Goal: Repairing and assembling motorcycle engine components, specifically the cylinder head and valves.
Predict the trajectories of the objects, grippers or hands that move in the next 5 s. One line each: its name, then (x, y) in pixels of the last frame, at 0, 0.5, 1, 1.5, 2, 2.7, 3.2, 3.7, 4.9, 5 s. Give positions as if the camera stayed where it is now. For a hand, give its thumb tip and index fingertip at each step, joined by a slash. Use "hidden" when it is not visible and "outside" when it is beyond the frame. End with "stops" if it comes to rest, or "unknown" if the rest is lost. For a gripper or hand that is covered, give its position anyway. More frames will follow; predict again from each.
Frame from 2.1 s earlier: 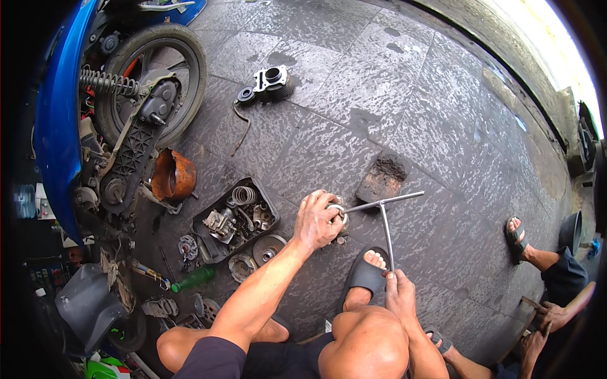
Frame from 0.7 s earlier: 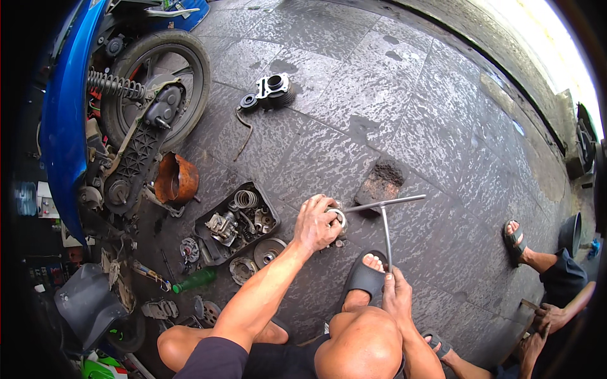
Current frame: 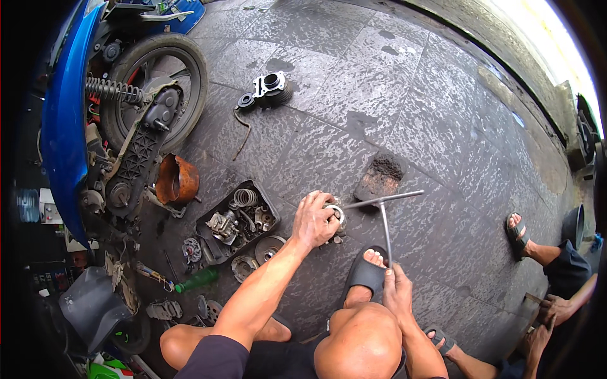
T-handle socket wrench: (387, 235) (387, 236) (389, 235) (378, 241) (424, 255) (420, 266) stops
engine valve: hidden hidden hidden hidden hidden hidden (345, 204) (354, 222) hidden hidden
engine valve: hidden hidden hidden hidden hidden hidden hidden (294, 210) (298, 228) (298, 229)
left hand: (333, 217)/(332, 214) (332, 218)/(330, 214) (331, 219)/(331, 211) (325, 217)/(327, 207) (299, 225)/(295, 225) (310, 218)/(316, 219) (311, 219)/(319, 218) (315, 227)/(316, 221) (298, 236)/(293, 235) (295, 236)/(293, 236)
right hand: (389, 271)/(387, 262) (387, 272)/(385, 263) (388, 273)/(385, 265) (384, 273)/(380, 267) (418, 274)/(422, 272) (332, 219)/(341, 216) (356, 207)/(361, 199) (366, 227)/(362, 226) (357, 266)/(351, 268) (358, 267)/(353, 269)

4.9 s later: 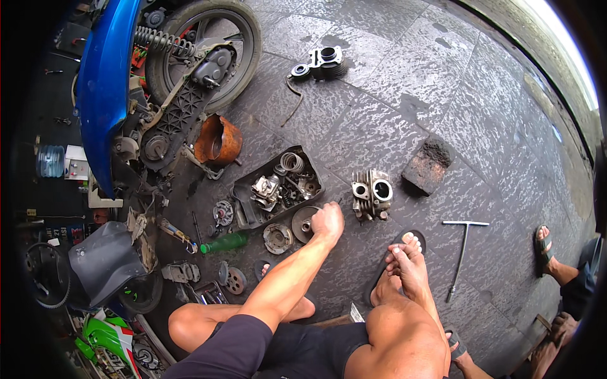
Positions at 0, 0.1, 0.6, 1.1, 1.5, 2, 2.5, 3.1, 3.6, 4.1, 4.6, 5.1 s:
engine valve: hidden hidden (370, 223) (373, 238) (365, 241) (364, 261) (399, 266) (393, 264) (377, 255) (366, 276) (398, 267) (386, 256)
engine valve: (339, 203) (339, 204) (345, 210) (356, 232) hidden hidden hidden hidden hidden hidden hidden hidden
left hand: (338, 211)/(332, 210) (335, 211)/(332, 211) (350, 218)/(353, 217) (364, 239)/(366, 233) (368, 243)/(365, 234) (373, 261)/(367, 251) (374, 269)/(373, 258) (372, 261)/(374, 257) (364, 252)/(369, 253) (369, 246)/(370, 261) (359, 244)/(368, 272) (370, 237)/(375, 255)
right hand: (396, 248)/(389, 250) (397, 249)/(391, 251) (370, 243)/(369, 231) (366, 249)/(367, 229) (379, 234)/(374, 231) (378, 251)/(371, 244) (393, 255)/(384, 250) (390, 255)/(382, 252) (383, 252)/(381, 254) (375, 267)/(376, 264) (391, 256)/(381, 256) (382, 248)/(377, 249)

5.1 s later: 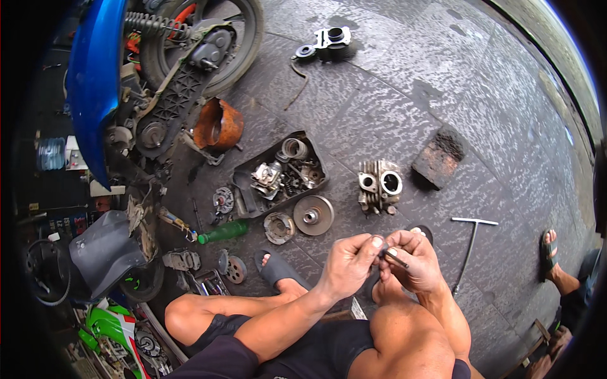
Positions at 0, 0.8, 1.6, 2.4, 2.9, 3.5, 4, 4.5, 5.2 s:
engine valve: (393, 258) (395, 244) (376, 254) hidden hidden hidden hidden hidden hidden
engine valve: hidden hidden (354, 229) (144, 215) (224, 231) (225, 230) (203, 246) hidden hidden
left hand: (377, 237)/(381, 255) (306, 164)/(303, 165) (353, 235)/(354, 223) (151, 228)/(150, 222) (223, 230)/(225, 231) (224, 229)/(224, 228) (204, 246)/(203, 244) (246, 217)/(246, 211) (351, 193)/(353, 181)
right hand: (389, 249)/(383, 249) (396, 240)/(392, 240) (382, 251)/(385, 249) (175, 232)/(195, 230) (290, 216)/(305, 217) (291, 214)/(308, 216) (407, 145)/(414, 145) (409, 217)/(409, 220) (377, 227)/(381, 219)

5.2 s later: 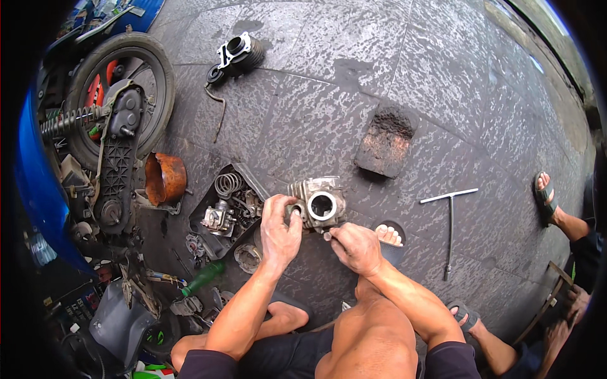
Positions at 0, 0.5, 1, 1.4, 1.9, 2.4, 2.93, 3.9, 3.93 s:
silver finned cylinder head: (316, 203) (307, 216) (310, 214) (308, 207) (308, 209) (306, 212) (312, 207) (300, 212) (300, 211)
left hand: (295, 214)/(293, 201) (284, 229)/(275, 212) (290, 226)/(279, 210) (288, 218)/(274, 206) (280, 213)/(278, 208) (273, 209)/(274, 209) (283, 195)/(285, 197) (270, 197)/(272, 204) (270, 198)/(271, 205)
right hand: (335, 239)/(335, 232) (323, 254)/(324, 250) (327, 251)/(330, 246) (324, 244)/(326, 240) (323, 246)/(326, 241) (320, 249)/(322, 243) (319, 243)/(326, 239) (315, 252)/(318, 247) (318, 252)/(321, 247)

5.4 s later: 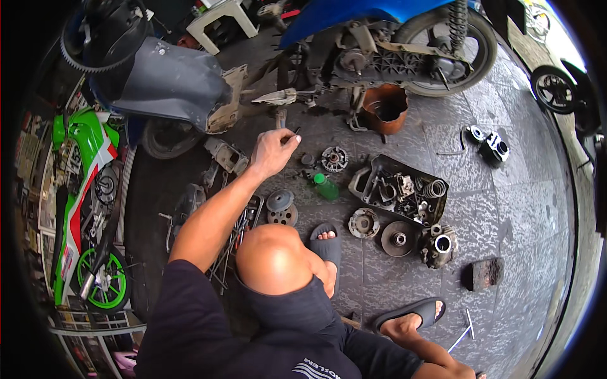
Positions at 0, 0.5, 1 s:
T-handle socket wrench: (458, 341) (467, 202) (216, 213)
left hand: (300, 136)/(294, 136) (406, 203)/(433, 138) (238, 228)/(209, 205)
right hand: (395, 334)/(391, 328) (485, 229)/(490, 201) (485, 188)/(485, 164)

